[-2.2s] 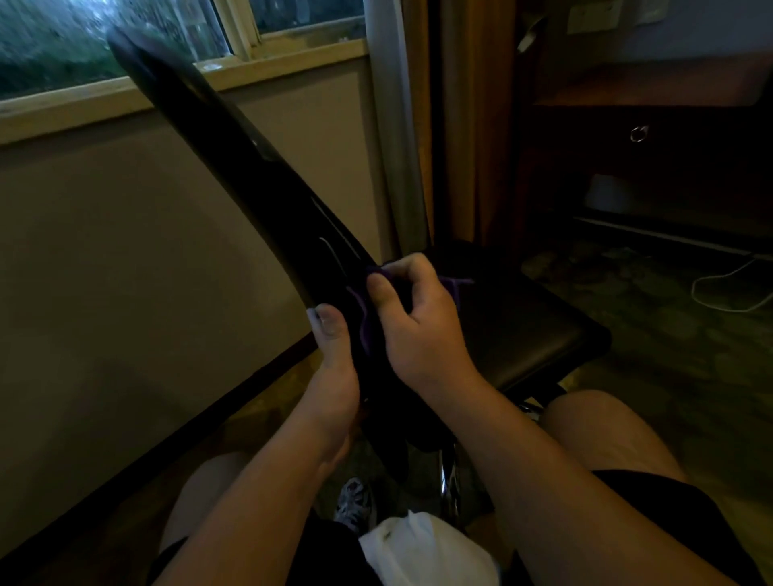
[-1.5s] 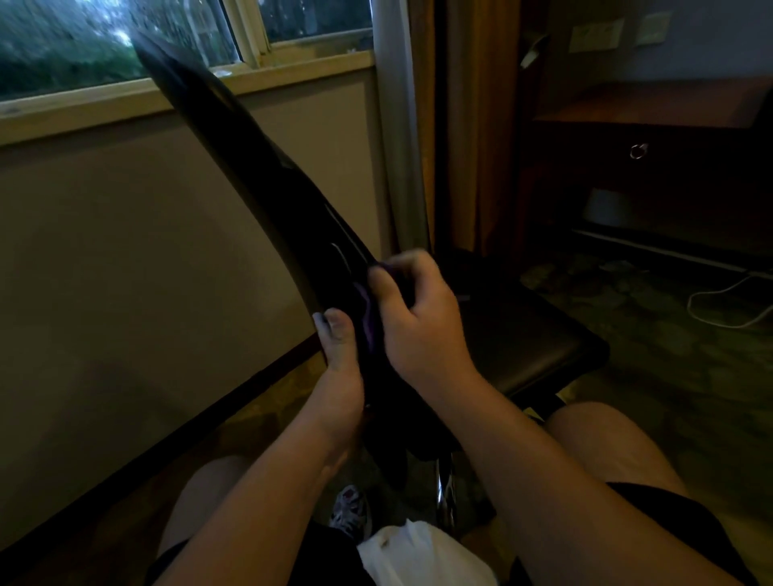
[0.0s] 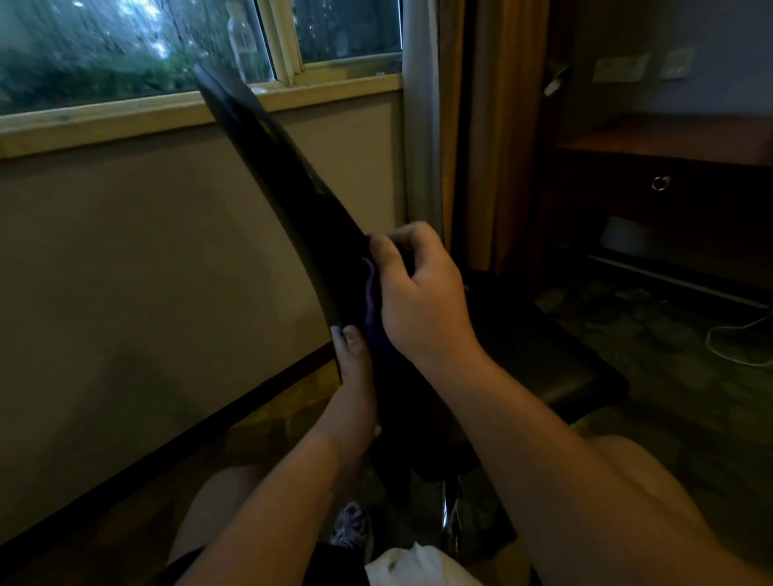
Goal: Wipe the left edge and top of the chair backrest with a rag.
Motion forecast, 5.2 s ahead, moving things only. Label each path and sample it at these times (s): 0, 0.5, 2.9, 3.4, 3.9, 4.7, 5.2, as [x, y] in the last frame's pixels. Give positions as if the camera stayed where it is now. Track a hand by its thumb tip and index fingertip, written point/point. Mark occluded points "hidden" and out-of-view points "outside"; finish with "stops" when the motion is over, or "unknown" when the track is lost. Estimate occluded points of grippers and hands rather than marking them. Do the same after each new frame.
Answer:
purple rag: [376, 296] [411, 298] [391, 301] [376, 332] [353, 282] [400, 295] [387, 335]
black office chair: [399, 344] [393, 339] hidden hidden [384, 331] [393, 328] [392, 323]
left hand: [358, 328]/[374, 323] [356, 319]/[358, 316] unknown
right hand: [377, 236]/[370, 246] [382, 313]/[386, 310] [379, 303]/[382, 314] [383, 308]/[384, 313] [332, 290]/[334, 291] [308, 256]/[318, 246] unknown

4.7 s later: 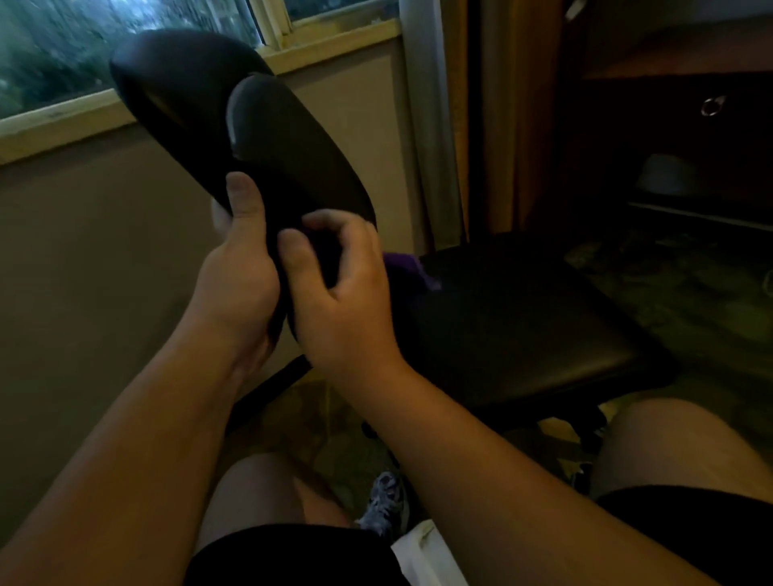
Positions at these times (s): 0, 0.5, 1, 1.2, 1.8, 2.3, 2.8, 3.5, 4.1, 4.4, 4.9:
purple rag: [401, 271] [393, 316] [388, 349] [337, 238] [231, 116] [220, 73] [208, 66] [192, 108] [209, 72] [243, 66] [219, 79]
black office chair: [399, 308] [396, 303] [393, 297] [389, 305] [359, 312] [299, 253] [290, 237] [323, 271] [316, 239] [309, 224] [320, 242]

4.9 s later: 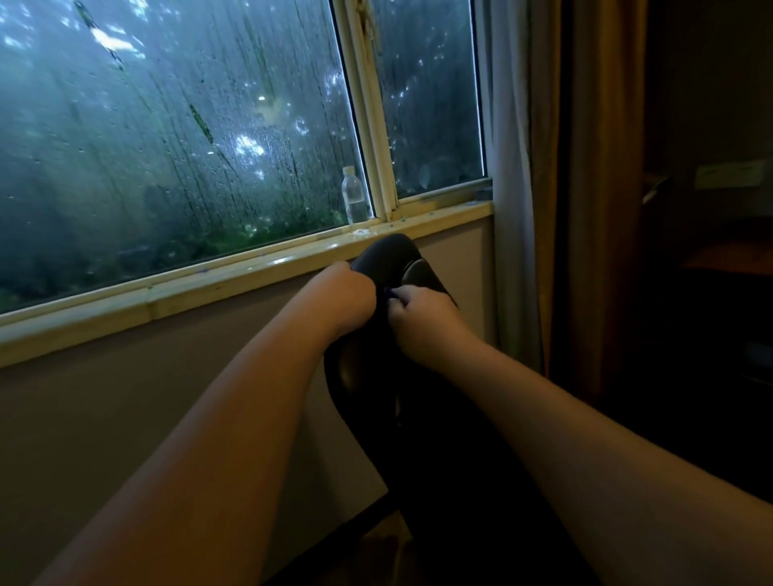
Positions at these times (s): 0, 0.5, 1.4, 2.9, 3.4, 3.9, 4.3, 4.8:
purple rag: [388, 295] [390, 389] hidden hidden hidden [401, 263] [395, 299] hidden
black office chair: [483, 483] [487, 540] [450, 424] [446, 409] [433, 383] [452, 413] [457, 425] [440, 385]
left hand: [363, 291]/[361, 295] [358, 288]/[352, 295] [354, 285]/[353, 270] [354, 288]/[352, 279] [355, 287]/[354, 277] [359, 287]/[365, 272] [363, 285]/[366, 276] [357, 284]/[356, 275]
right hand: [387, 298]/[379, 296] [384, 396]/[374, 361] [401, 265]/[405, 253] [402, 261]/[403, 252] [416, 251]/[424, 245] [394, 265]/[394, 265] [383, 300]/[382, 297] [408, 254]/[415, 246]

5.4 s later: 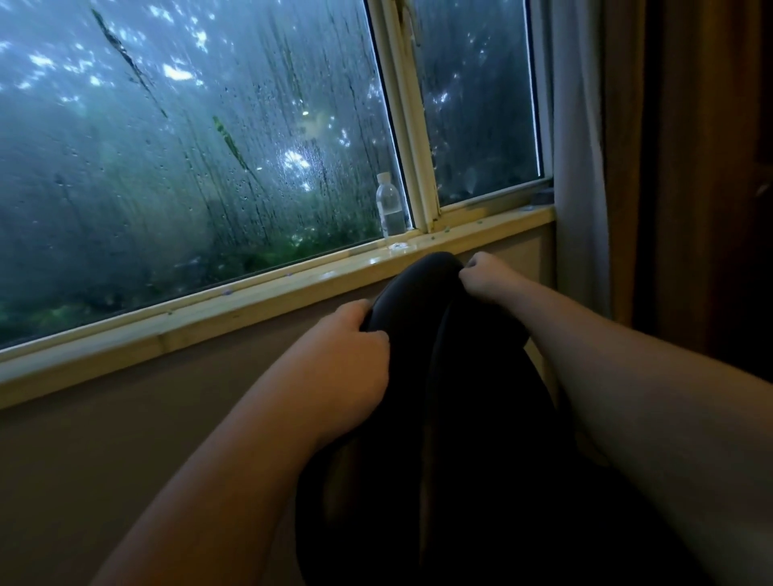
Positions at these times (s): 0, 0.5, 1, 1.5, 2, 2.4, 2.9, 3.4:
purple rag: hidden [425, 388] outside [429, 334] [405, 469] outside outside outside
black office chair: [519, 520] outside outside outside outside outside outside outside
left hand: [383, 333]/[391, 308] [372, 333]/[372, 318] [381, 333]/[380, 328] [370, 326]/[369, 324] [370, 338]/[367, 329] [375, 318]/[374, 322] outside/[444, 543] outside
right hand: [463, 274]/[466, 272] [409, 393]/[410, 388] outside/[411, 570] [422, 351]/[425, 327] [382, 467]/[386, 457] outside outside outside

